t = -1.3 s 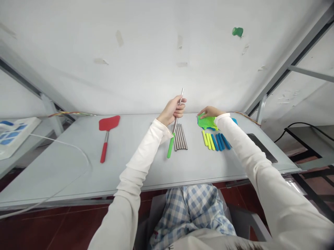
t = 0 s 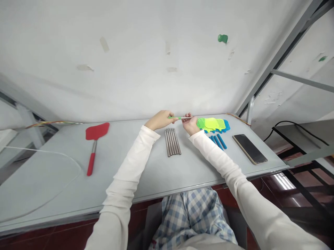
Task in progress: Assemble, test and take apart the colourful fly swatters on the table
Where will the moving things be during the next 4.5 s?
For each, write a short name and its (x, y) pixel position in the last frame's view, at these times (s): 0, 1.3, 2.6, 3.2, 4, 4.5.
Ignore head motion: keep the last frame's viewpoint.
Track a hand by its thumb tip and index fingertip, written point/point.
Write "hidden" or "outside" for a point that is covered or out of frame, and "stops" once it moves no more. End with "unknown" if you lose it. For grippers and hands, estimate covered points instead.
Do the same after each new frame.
red fly swatter head: (97, 131) (97, 131) (97, 131) (96, 133) (198, 132) (203, 126)
red handle grip: (91, 164) (91, 164) (91, 164) (112, 155) (143, 143) (152, 153)
green handle grip: (174, 118) (169, 130) (194, 144) stops
telescopic metal rod: (185, 118) (182, 141) (165, 149) (159, 155) stops
telescopic metal rod: (94, 147) (94, 147) (94, 147) (126, 142) (169, 137) (178, 140)
bunch of metal rods: (172, 142) (172, 142) (158, 147) (154, 156) stops
left hand: (178, 119)/(173, 124) (171, 135)/(169, 128) (166, 146)/(170, 143) (103, 145)/(91, 143) (176, 136)/(177, 134) (186, 137)/(186, 136)

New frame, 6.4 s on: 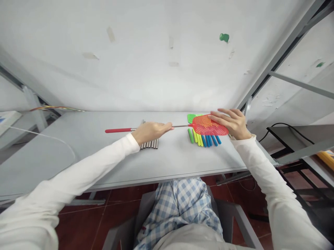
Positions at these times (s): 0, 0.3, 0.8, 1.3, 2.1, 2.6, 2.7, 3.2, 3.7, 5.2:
red fly swatter head: (209, 125) (195, 121) (192, 121) (199, 108) (200, 95) (198, 109) (197, 110) (188, 119) (184, 123) (187, 120)
red handle grip: (118, 131) (108, 134) (108, 135) (133, 169) (152, 182) (148, 179) (155, 174) (160, 169) (166, 167) hidden
telescopic metal rod: (159, 127) (152, 127) (150, 128) (166, 139) (176, 138) (166, 134) (166, 131) (171, 131) (176, 130) (183, 120)
left hand: (172, 130)/(164, 132) (164, 129)/(157, 130) (163, 129)/(157, 132) (188, 121)/(186, 128) (191, 122)/(180, 133) (172, 121)/(164, 131) (174, 116)/(167, 126) (178, 121)/(175, 127) (182, 119)/(180, 124) (182, 126)/(179, 131)
right hand: (213, 121)/(208, 117) (203, 114)/(194, 115) (208, 120)/(203, 116) (198, 102)/(201, 106) (208, 76)/(199, 90) unknown

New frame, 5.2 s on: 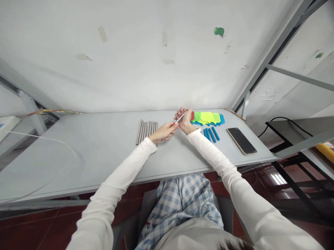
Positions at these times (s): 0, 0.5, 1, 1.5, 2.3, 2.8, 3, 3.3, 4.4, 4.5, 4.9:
red handle grip: hidden (175, 126) (178, 125) (181, 126) (170, 125) (143, 125) (166, 130) (188, 136) (189, 129) stops
telescopic metal rod: (180, 118) (186, 119) (188, 120) (189, 116) (199, 109) (156, 133) stops
left hand: (180, 124)/(177, 129) (182, 126)/(178, 128) (176, 128)/(174, 130) (185, 127)/(176, 134) (169, 122)/(165, 130) (144, 125)/(143, 123) (165, 130)/(164, 127) (187, 130)/(184, 128) (168, 132)/(168, 127) (171, 134)/(173, 130) (171, 135)/(174, 131)
right hand: (186, 109)/(183, 112) (192, 113)/(193, 114) (199, 107)/(196, 116) (194, 97)/(195, 108) (208, 90)/(207, 99) (160, 124)/(164, 124) (186, 117)/(184, 117) (205, 118)/(201, 119) (179, 133)/(178, 134) stops

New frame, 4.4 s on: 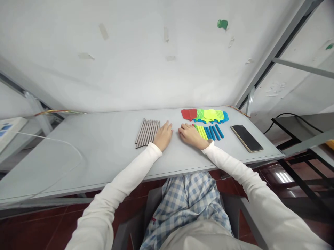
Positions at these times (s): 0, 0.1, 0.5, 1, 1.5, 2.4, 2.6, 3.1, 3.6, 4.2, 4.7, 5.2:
red handle grip: (193, 126) (193, 125) (193, 125) (193, 125) (193, 125) (193, 125) (194, 130) (190, 129) (188, 130) (186, 123) (185, 123) (178, 128)
telescopic metal rod: (159, 129) (159, 129) (159, 129) (159, 125) (164, 126) (173, 130) (175, 130) (175, 131) (174, 129) (165, 122) (164, 121) (164, 118)
left hand: (171, 130)/(171, 125) (174, 132)/(176, 127) (175, 132)/(177, 129) (163, 129)/(160, 126) (162, 128)/(164, 126) (170, 125)/(169, 126) (171, 126)/(171, 127) (171, 126)/(172, 127) (170, 124)/(171, 124) (158, 120)/(157, 119) (161, 119)/(159, 120) (173, 122)/(174, 124)
right hand: (182, 131)/(182, 132) (182, 132)/(181, 133) (183, 131)/(183, 134) (184, 132)/(184, 135) (187, 127)/(185, 130) (192, 122)/(192, 123) (192, 126)/(197, 123) (188, 129)/(190, 125) (185, 132)/(190, 130) (188, 123)/(187, 123) (186, 123)/(186, 123) (179, 130)/(180, 129)

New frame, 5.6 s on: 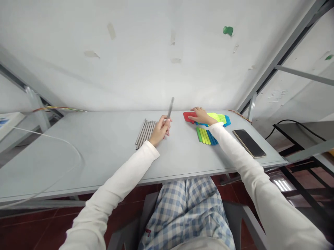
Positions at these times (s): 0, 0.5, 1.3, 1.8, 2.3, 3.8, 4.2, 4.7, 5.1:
red fly swatter head: (189, 117) (190, 116) (200, 118) (200, 119) (199, 120) (133, 118) stops
red handle grip: (165, 126) (166, 130) hidden hidden hidden (114, 138) (109, 144) stops
green handle grip: (199, 135) (199, 135) (199, 135) (199, 135) (199, 135) (199, 135) (199, 135) (191, 133) (192, 127)
telescopic metal rod: (162, 131) (162, 131) (162, 131) (162, 131) (162, 131) (162, 131) (162, 130) (178, 134) (177, 123)
telescopic metal rod: (170, 110) (179, 127) (176, 124) (176, 123) (176, 125) (120, 131) (123, 129) stops
left hand: (172, 121)/(171, 123) (173, 130)/(173, 128) (167, 126)/(167, 123) (167, 126)/(167, 123) (167, 128)/(168, 126) (118, 138)/(117, 134) (157, 134)/(156, 132) (173, 135)/(173, 131) (175, 124)/(173, 123)
right hand: (189, 118)/(190, 112) (188, 120)/(192, 110) (204, 115)/(202, 112) (204, 116)/(202, 113) (203, 118)/(202, 115) (197, 126)/(196, 125) (193, 134)/(197, 132) (193, 135)/(189, 131) (194, 129)/(188, 124)

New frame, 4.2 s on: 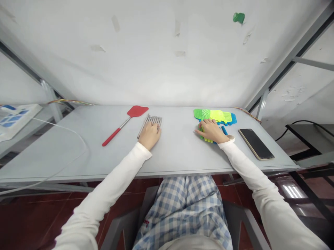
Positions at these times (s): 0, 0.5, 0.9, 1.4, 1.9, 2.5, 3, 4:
green fly swatter head: (201, 114) (201, 114) (201, 114) (201, 114) (201, 114) (200, 115) (206, 110) (204, 105)
green handle grip: (201, 133) (193, 130) (194, 124) (193, 123) (189, 125) (172, 132) (170, 126) (171, 126)
telescopic metal rod: (160, 124) (174, 129) (171, 118) (170, 117) (171, 118) (178, 110) (183, 121) (184, 122)
left hand: (159, 129)/(158, 127) (175, 131)/(175, 127) (177, 119)/(175, 119) (176, 119)/(172, 117) (183, 122)/(179, 121) (179, 116)/(183, 120) (179, 126)/(178, 124) (178, 126)/(178, 125)
right hand: (195, 131)/(200, 129) (196, 132)/(191, 127) (197, 126)/(191, 121) (198, 125)/(190, 120) (191, 128)/(185, 120) (194, 120)/(201, 114) (211, 108)/(209, 109) (202, 115)/(205, 112)

